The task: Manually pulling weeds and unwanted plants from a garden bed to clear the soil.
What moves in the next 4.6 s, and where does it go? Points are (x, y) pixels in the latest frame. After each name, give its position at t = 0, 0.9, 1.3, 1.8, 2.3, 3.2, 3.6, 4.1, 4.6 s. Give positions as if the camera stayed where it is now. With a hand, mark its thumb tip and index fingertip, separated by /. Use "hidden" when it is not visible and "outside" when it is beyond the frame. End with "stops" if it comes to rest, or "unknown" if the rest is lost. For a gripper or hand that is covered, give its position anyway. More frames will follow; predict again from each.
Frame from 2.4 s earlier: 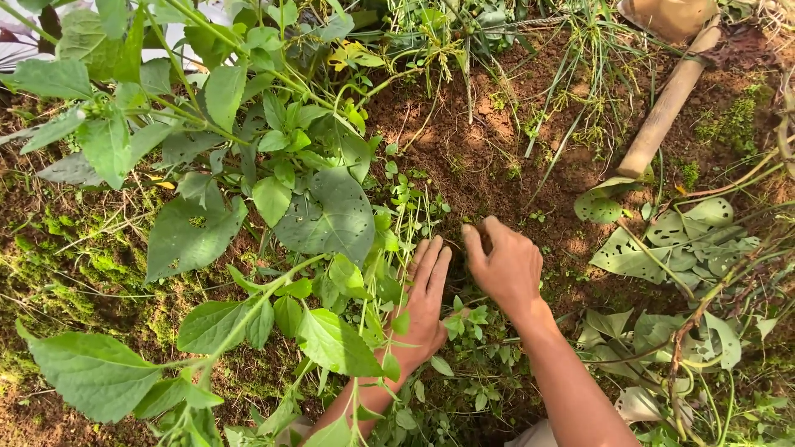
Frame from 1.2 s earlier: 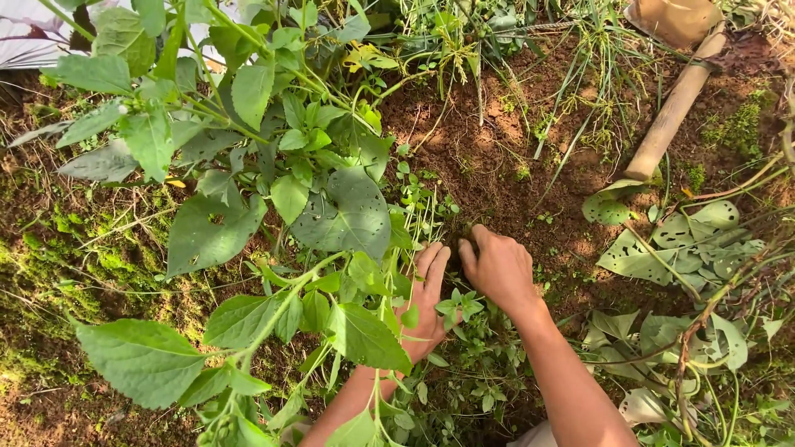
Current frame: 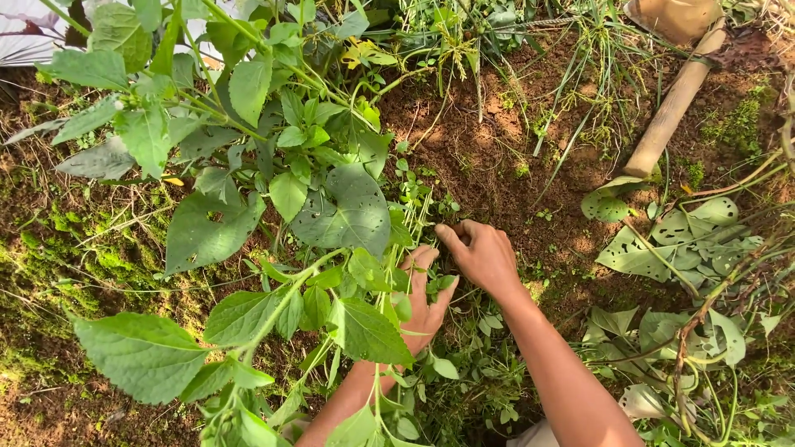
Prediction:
leafy weed bunch with thin stems: (472, 338) (473, 331) (489, 358) (485, 368) (474, 367) (468, 368) (471, 370) (477, 377) (484, 379)
left hand: (455, 279)/(436, 250) (456, 281)/(451, 270) (440, 275)/(432, 252) (438, 277)/(434, 256) (442, 279)/(436, 262) (438, 286)/(425, 267) (432, 288)/(427, 277) (451, 292)/(447, 292) (454, 296)/(446, 277)
right hand: (445, 234)/(455, 252) (483, 250)/(484, 256) (465, 276)/(482, 287) (448, 236)/(464, 266) (467, 237)/(474, 254) (458, 233)/(466, 258) (448, 236)/(465, 259) (445, 264)/(469, 278) (505, 253)/(509, 269)

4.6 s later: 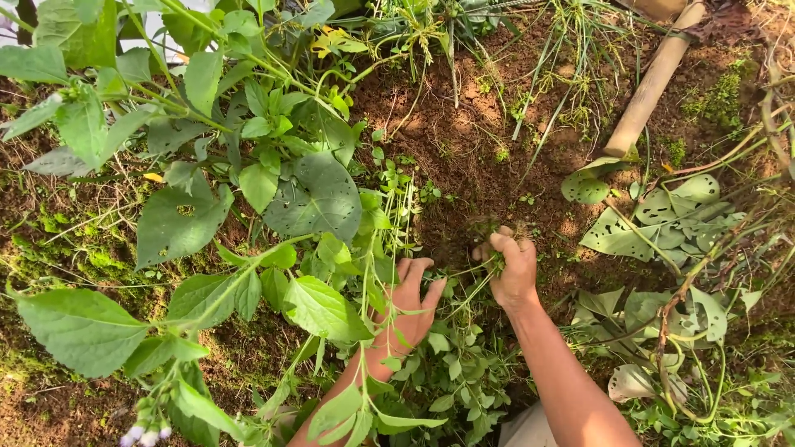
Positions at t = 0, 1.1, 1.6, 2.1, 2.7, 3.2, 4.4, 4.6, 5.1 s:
leafy weed bunch with thin stems: (455, 355) (470, 378) stops
left hand: (438, 280)/(431, 262) (450, 330)/(440, 314) (445, 301)/(426, 282) (436, 285)/(435, 248) (479, 309)/(483, 263) (477, 316)/(474, 289) (493, 308)/(493, 276) (495, 313)/(496, 277) (486, 313)/(484, 282)
right hand: (488, 236)/(493, 251) (458, 259)/(478, 258) (450, 268)/(456, 273) (438, 257)/(451, 267) (504, 248)/(512, 260) (483, 287)/(484, 282) (523, 242)/(525, 241) (527, 227)/(529, 220) (508, 235)/(511, 238)

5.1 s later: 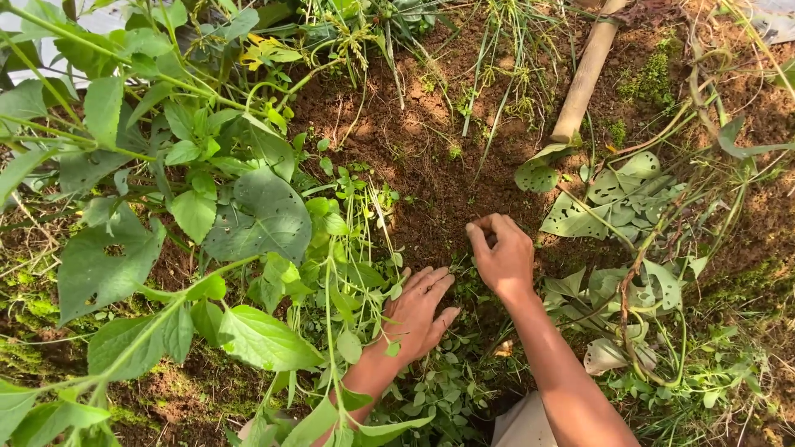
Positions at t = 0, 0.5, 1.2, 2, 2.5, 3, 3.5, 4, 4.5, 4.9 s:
left hand: (458, 309)/(453, 278) (457, 346)/(451, 335) (443, 301)/(433, 290) (445, 300)/(434, 298) (460, 289)/(456, 279) (466, 288)/(464, 272) (447, 288)/(435, 279) (436, 308)/(422, 302) (427, 303)/(415, 297) (405, 300)/(392, 294)
right hand: (471, 228)/(475, 230) (452, 311)/(457, 312) (461, 305)/(463, 328) (475, 281)/(484, 277) (482, 272)/(481, 270) (514, 249)/(516, 250) (488, 255)/(491, 253) (460, 271)/(462, 286) (448, 294)/(447, 307) (435, 287)/(442, 309)

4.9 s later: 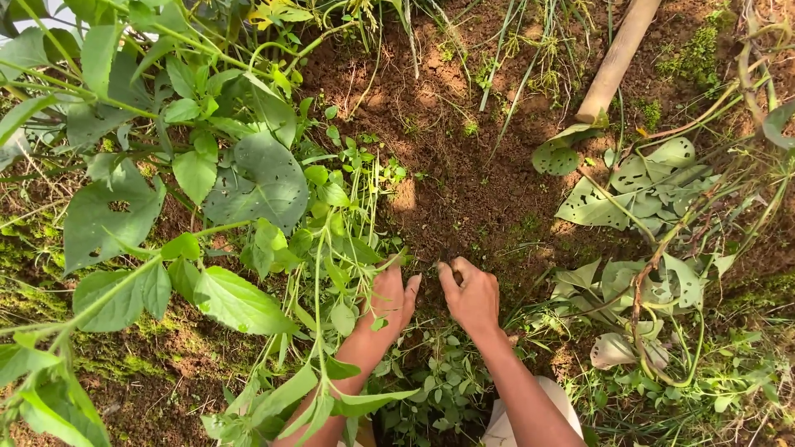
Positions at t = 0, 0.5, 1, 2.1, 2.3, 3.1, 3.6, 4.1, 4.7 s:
left hand: (412, 281)/(400, 274) (414, 275)/(407, 275) (411, 275)/(404, 283) (409, 281)/(399, 280) (416, 282)/(401, 276) (407, 282)/(400, 287) (417, 284)/(413, 289) (414, 282)/(404, 281) (406, 278)/(399, 273)
right hand: (442, 269)/(447, 292) (439, 302)/(454, 297) (440, 282)/(443, 276) (435, 284)/(443, 289) (446, 258)/(451, 278) (435, 278)/(438, 293) (431, 266)/(428, 282) (437, 305)/(440, 323) (410, 246)/(419, 261)

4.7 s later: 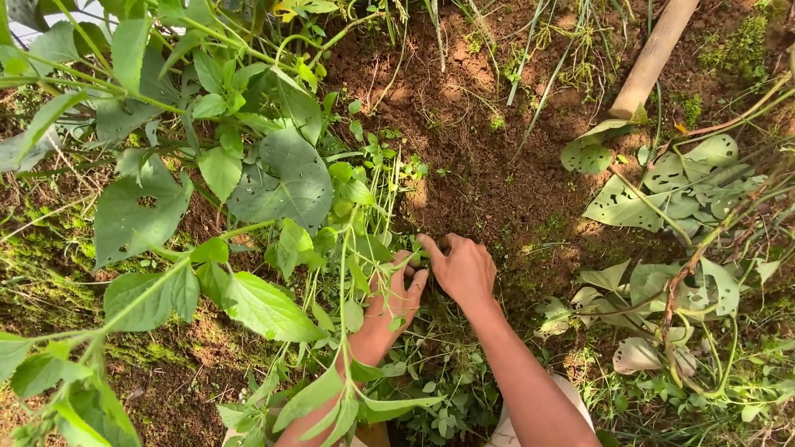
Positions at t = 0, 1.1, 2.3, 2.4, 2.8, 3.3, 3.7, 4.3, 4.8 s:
left hand: (425, 273)/(417, 268) (374, 265)/(387, 254) (445, 328)/(442, 300) (438, 337)/(438, 313) (436, 317)/(426, 311) (429, 312)/(420, 305) (426, 307)/(418, 302) (422, 310)/(408, 291) (415, 314)/(406, 307)
right hand: (429, 241)/(438, 257) (426, 268)/(435, 277) (453, 286)/(468, 289) (444, 295)/(462, 291) (447, 277)/(462, 276) (460, 283)/(459, 298) (456, 295)/(455, 311) (434, 302)/(439, 309) (423, 295)/(433, 301)

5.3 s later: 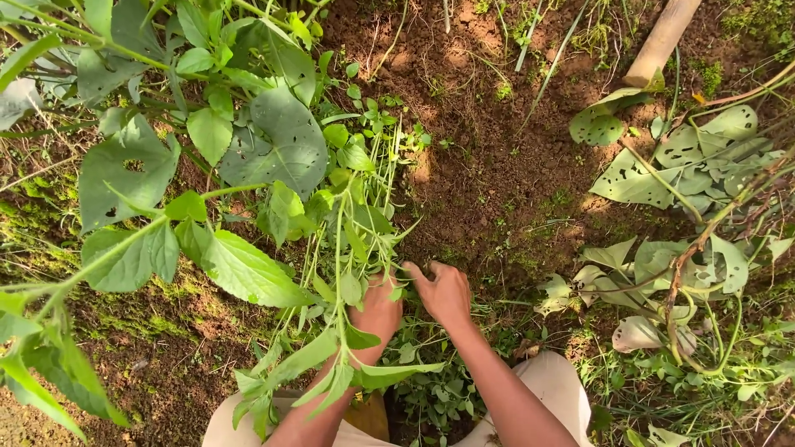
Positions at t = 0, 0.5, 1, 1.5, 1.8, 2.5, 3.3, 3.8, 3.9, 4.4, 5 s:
small green weed sprig: hidden hidden hidden hidden hidden hidden hidden hidden (447, 289) (460, 289) (484, 303)
left hand: (398, 293)/(389, 285) (395, 304)/(394, 300) (420, 297)/(400, 305) (409, 301)/(400, 308) (434, 321)/(429, 305) (426, 319)/(418, 300) (413, 276)/(415, 285) (422, 307)/(426, 313) (434, 312)/(439, 319) (446, 309)/(438, 302) (488, 315)/(472, 291)
right hand: (412, 267)/(427, 294) (405, 274)/(413, 295) (430, 287)/(424, 296) (401, 278)/(406, 288) (444, 293)/(441, 301) (426, 286)/(434, 296) (445, 282)/(437, 298) (431, 285)/(427, 293) (447, 285)/(438, 293) (453, 287)/(449, 289) (493, 281)/(500, 290)

